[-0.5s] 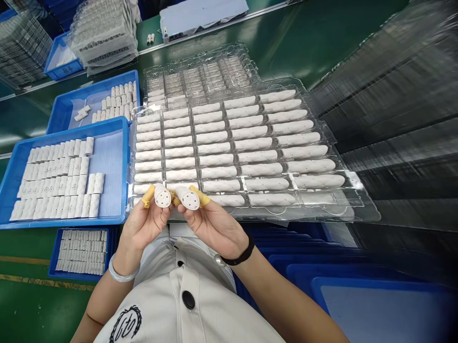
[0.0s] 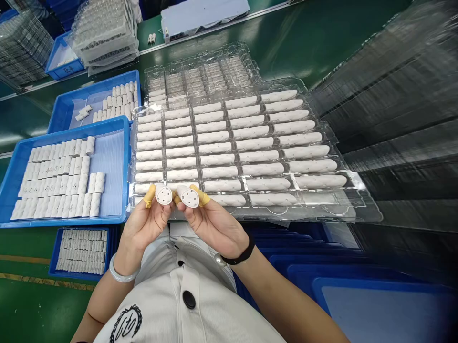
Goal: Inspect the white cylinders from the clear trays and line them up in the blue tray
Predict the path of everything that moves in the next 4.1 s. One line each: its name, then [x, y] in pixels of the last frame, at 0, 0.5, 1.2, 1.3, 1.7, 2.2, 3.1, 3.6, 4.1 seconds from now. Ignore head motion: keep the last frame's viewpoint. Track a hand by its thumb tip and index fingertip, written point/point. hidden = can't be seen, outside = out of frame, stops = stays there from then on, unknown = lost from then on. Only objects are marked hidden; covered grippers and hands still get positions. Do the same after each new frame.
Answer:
white perforated cylinder: [163, 194] [164, 194] [172, 194] [171, 194] [171, 194] [167, 203] stops
white perforated cylinder: [188, 196] [189, 196] [194, 201] [195, 204] [194, 200] [200, 201] [199, 201] [197, 201] [195, 203]
left hand: [155, 188]/[167, 186] [153, 189]/[166, 186] [159, 187]/[167, 192] [157, 188]/[166, 188] [160, 187]/[168, 188] [159, 186]/[176, 191] [173, 212]/[174, 195] [170, 213]/[178, 182] [170, 222]/[177, 175]
right hand: [187, 185]/[179, 190] [188, 185]/[181, 189] [171, 204]/[182, 177] [178, 199]/[181, 178] [174, 203]/[183, 175] [196, 188]/[186, 193] [205, 175]/[183, 178] [201, 179]/[182, 180] [195, 179]/[182, 193]

